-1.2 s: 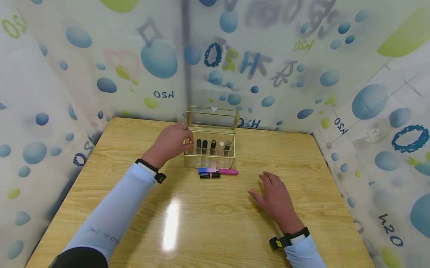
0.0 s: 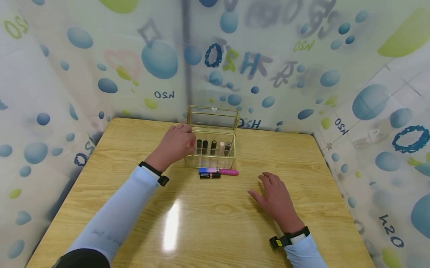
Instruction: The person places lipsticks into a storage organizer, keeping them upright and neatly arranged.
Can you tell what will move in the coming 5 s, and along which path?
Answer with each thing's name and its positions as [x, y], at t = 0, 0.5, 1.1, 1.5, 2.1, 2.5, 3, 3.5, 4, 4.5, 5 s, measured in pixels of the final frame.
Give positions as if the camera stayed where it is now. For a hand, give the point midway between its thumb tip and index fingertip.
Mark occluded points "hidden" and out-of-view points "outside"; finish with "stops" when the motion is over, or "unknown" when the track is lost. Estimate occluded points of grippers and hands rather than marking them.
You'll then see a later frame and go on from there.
magenta lipstick: [229, 172] [229, 172] [229, 172] [229, 172] [229, 172] [235, 170] [217, 146] [199, 147] [198, 149] stops
left hand: [189, 146] [167, 148] [158, 162] [160, 164] [158, 164] [157, 165] [158, 166] [156, 167] stops
right hand: [251, 185] [249, 181] [247, 181] [236, 174] [230, 173] [232, 166] [213, 144] [194, 145] [192, 151] stops

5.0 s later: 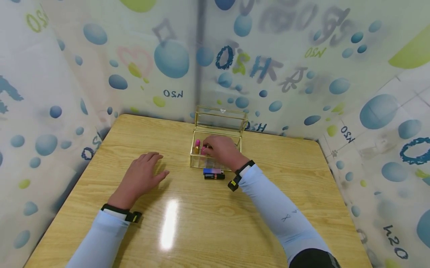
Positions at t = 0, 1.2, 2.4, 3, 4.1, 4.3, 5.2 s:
black lipstick with pink band: [214, 176] [214, 176] [219, 177] [219, 183] [213, 143] [212, 142] [212, 149]
left hand: [160, 165] [161, 166] [219, 179] [218, 185] [214, 144] [213, 140] [212, 148]
right hand: [201, 150] [257, 178] [258, 181] [258, 182] [260, 182] stops

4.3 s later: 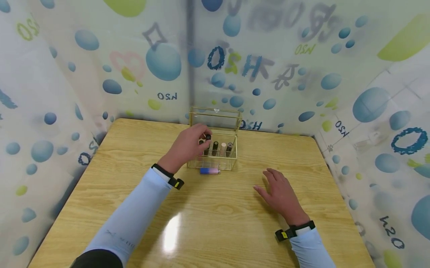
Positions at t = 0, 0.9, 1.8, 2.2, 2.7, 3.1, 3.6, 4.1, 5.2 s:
black lipstick with pink band: [207, 142] [208, 149] [208, 149] stops
left hand: [207, 140] [207, 148] [207, 151] [206, 149] [164, 152] [153, 161] [153, 164] [152, 165] [151, 168]
right hand: [256, 180] [257, 182] [257, 183] [256, 183] [257, 182] [255, 178] [229, 179] [205, 178] [210, 173]

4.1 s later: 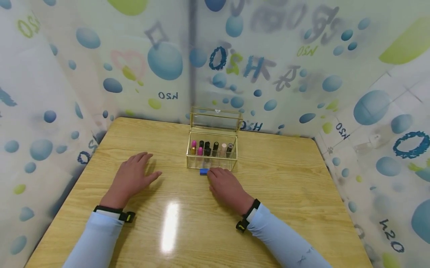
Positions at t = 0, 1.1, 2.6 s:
blue and pink gradient lipstick: [208, 172] [213, 173] [215, 153]
right hand: [205, 179] [210, 174] [209, 153]

